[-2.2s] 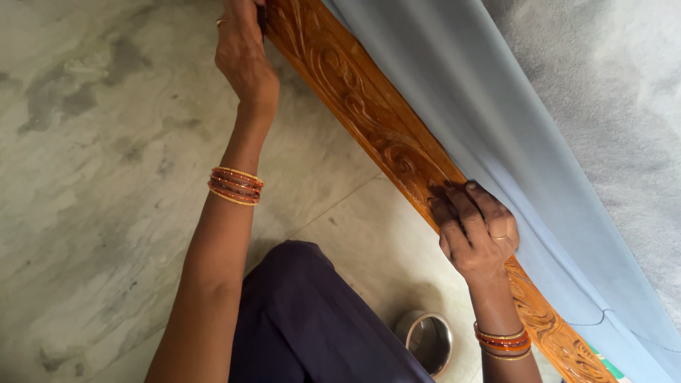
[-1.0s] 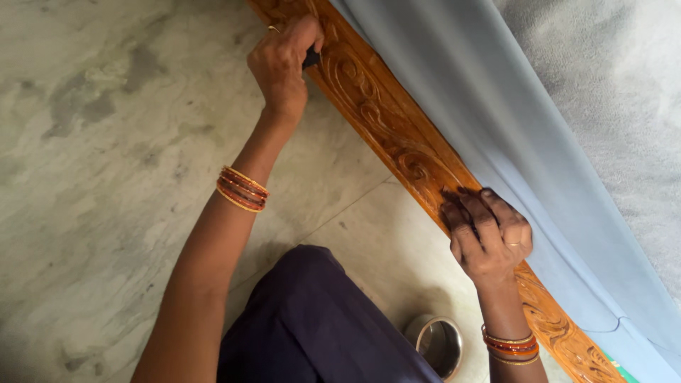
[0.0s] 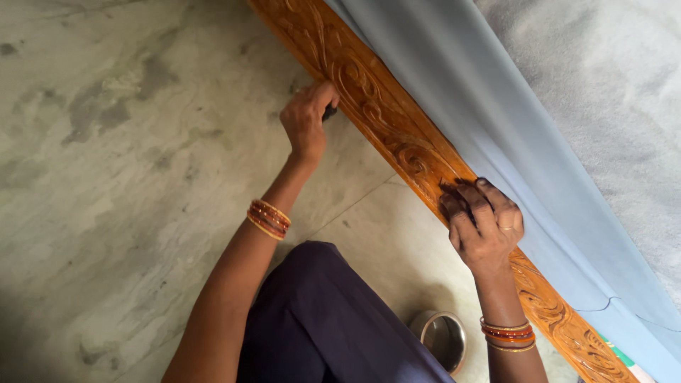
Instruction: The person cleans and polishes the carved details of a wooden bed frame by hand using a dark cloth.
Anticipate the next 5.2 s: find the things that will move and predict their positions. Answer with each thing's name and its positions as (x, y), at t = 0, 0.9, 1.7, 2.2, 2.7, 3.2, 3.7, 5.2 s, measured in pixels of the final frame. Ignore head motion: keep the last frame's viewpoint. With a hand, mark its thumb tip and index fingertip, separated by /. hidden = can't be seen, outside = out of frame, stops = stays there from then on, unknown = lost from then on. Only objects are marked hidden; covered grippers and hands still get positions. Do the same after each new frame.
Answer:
dark cloth: (329, 111) (336, 94) (336, 99) (343, 109) (412, 167) (388, 148) (367, 132) (292, 12)
left hand: (325, 84)/(328, 97) (381, 107)/(373, 123) (311, 152)/(308, 130) (343, 184)/(352, 153) (377, 186)/(381, 157) (355, 187)/(359, 151) (325, 188)/(333, 143) (323, 185)/(324, 146)
right hand: (449, 197)/(449, 201) (446, 208)/(441, 205) (341, 131)/(337, 114) (348, 147)/(338, 120) (417, 194)/(408, 166) (284, 28)/(279, 15) (372, 158)/(359, 136) (303, 39)/(301, 38)

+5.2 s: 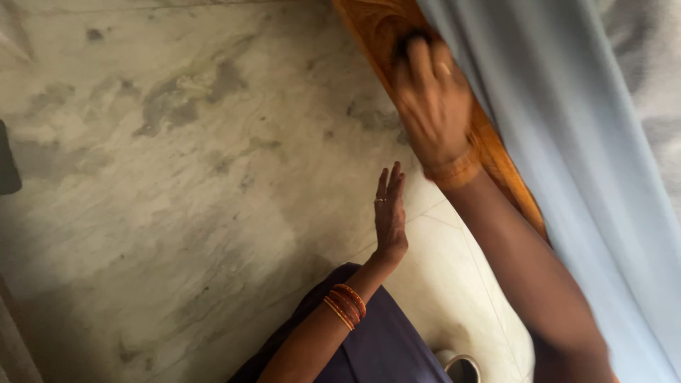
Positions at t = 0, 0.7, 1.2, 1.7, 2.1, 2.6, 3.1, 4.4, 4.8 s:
dark cloth: (411, 45) (379, 23) (414, 137) (445, 132) (392, 79) (408, 132) (396, 76) (355, 113) (405, 97)
left hand: (399, 211)/(402, 173) (401, 206)/(403, 174) (400, 215)/(400, 174) (396, 212)/(397, 174) (404, 222)/(402, 175) (392, 220)/(384, 174) stops
right hand: (415, 71)/(413, 71) (373, 57)/(378, 56) (418, 160)/(416, 151) (452, 150)/(449, 130) (408, 92)/(409, 96) (410, 148)/(415, 134) (400, 95)/(402, 75) (380, 71)/(380, 64) (420, 95)/(416, 88)

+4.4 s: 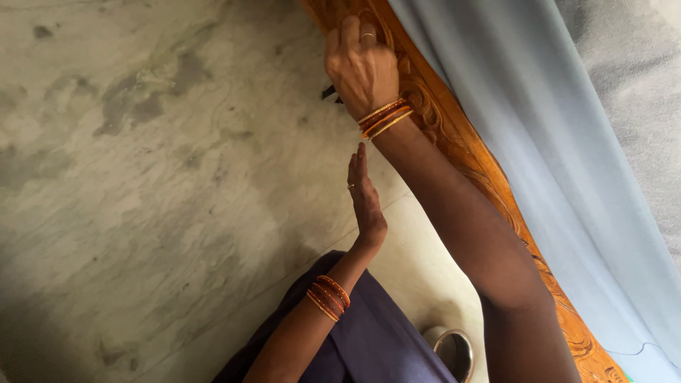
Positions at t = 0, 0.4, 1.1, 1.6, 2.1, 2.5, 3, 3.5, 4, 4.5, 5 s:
dark cloth: (331, 93) (378, 73) (397, 117) (372, 112) (406, 156) (409, 134) (422, 105) (446, 167) (433, 138) (410, 156) (462, 198)
left hand: (372, 194)/(362, 153) (371, 191)/(361, 151) (369, 200)/(364, 157) (370, 193)/(368, 154) (373, 200)/(374, 157) (377, 204)/(379, 160) (423, 146)/(416, 113) (432, 204)/(431, 172) (446, 172)/(419, 137) (392, 189)/(392, 159) (396, 202)/(394, 157)
right hand: (354, 48)/(353, 41) (393, 70)/(389, 64) (414, 132)/(409, 112) (391, 104)/(392, 103) (425, 154)/(422, 136) (431, 128)/(430, 118) (432, 125)/(436, 121) (453, 189)/(454, 171) (431, 158)/(430, 137) (424, 156)/(425, 143) (477, 202)/(476, 179)

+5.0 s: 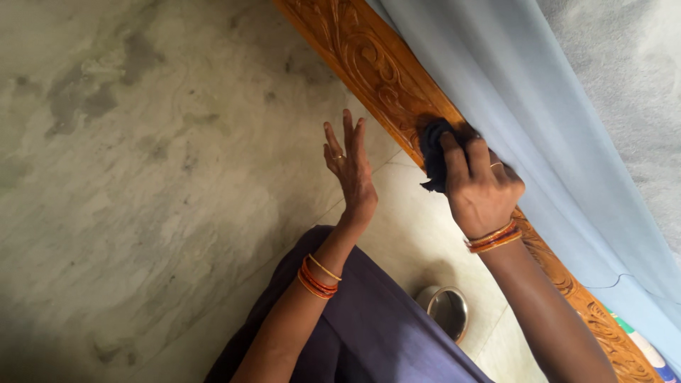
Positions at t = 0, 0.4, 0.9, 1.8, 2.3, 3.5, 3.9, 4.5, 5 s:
dark cloth: (435, 151) (369, 102) (365, 102) (439, 142) (414, 145) (380, 102) (403, 154) (402, 153) (398, 118)
left hand: (368, 166)/(361, 118) (367, 163)/(357, 122) (368, 165)/(360, 126) (367, 174)/(360, 126) (374, 176)/(364, 126) (396, 148)/(348, 122) (384, 162)/(350, 123) (373, 163)/(374, 125) (388, 136)/(397, 111)
right hand: (452, 154)/(447, 128) (375, 121)/(380, 116) (373, 126)/(374, 117) (453, 154)/(450, 135) (418, 159)/(416, 143) (364, 125)/(383, 103) (410, 153)/(418, 137) (410, 148)/(416, 138) (402, 141)/(408, 125)

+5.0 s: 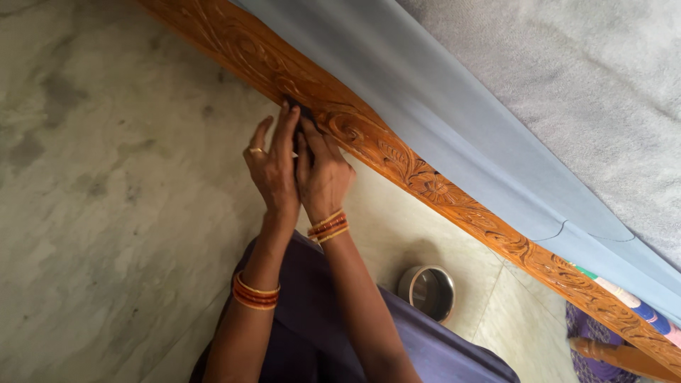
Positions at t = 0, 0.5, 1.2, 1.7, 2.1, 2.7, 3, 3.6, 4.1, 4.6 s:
dark cloth: (298, 115) (347, 145) (345, 140) (392, 179) (385, 179) (361, 169) (366, 179) (357, 174) stops
left hand: (300, 135)/(296, 109) (352, 171)/(349, 145) (342, 166)/(337, 135) (382, 204)/(391, 175) (363, 200)/(383, 168) (343, 175)/(349, 151) (328, 184)/(328, 148) (312, 174)/(307, 143) (308, 171)/(302, 143) (307, 178)/(297, 145)
right hand: (306, 137)/(308, 120) (357, 170)/(360, 156) (349, 162)/(349, 144) (394, 198)/(398, 181) (385, 193)/(391, 179) (356, 160)/(366, 156) (361, 155)/(371, 156) (361, 153)/(372, 153) stops

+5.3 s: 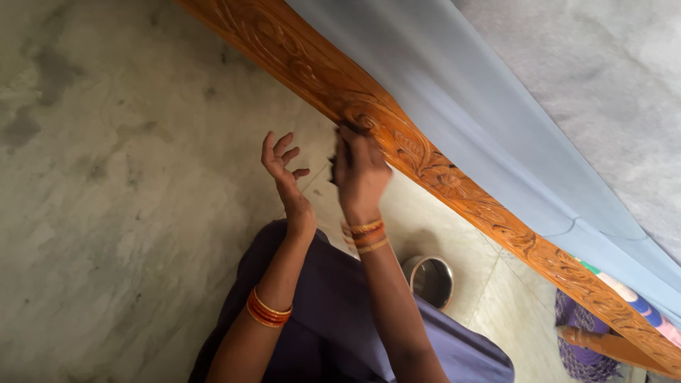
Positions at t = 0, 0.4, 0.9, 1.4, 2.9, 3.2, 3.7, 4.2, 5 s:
dark cloth: (340, 154) (289, 130) (293, 128) (367, 165) (328, 135) (298, 128) (307, 131) (316, 133) (307, 136)
left hand: (294, 165)/(272, 133) (297, 155)/(265, 136) (288, 154)/(263, 134) (287, 167)/(271, 133) (278, 166)/(270, 135) (283, 161)/(275, 137) (283, 164)/(277, 138) (285, 163)/(281, 138) (290, 163)/(283, 142)
right hand: (338, 132)/(343, 125) (300, 110)/(299, 100) (299, 111)/(302, 103) (372, 151)/(379, 145) (331, 103)/(339, 99) (307, 96)/(311, 89) (307, 101)/(308, 92) (318, 97)/(324, 94) (311, 101)/(317, 97)

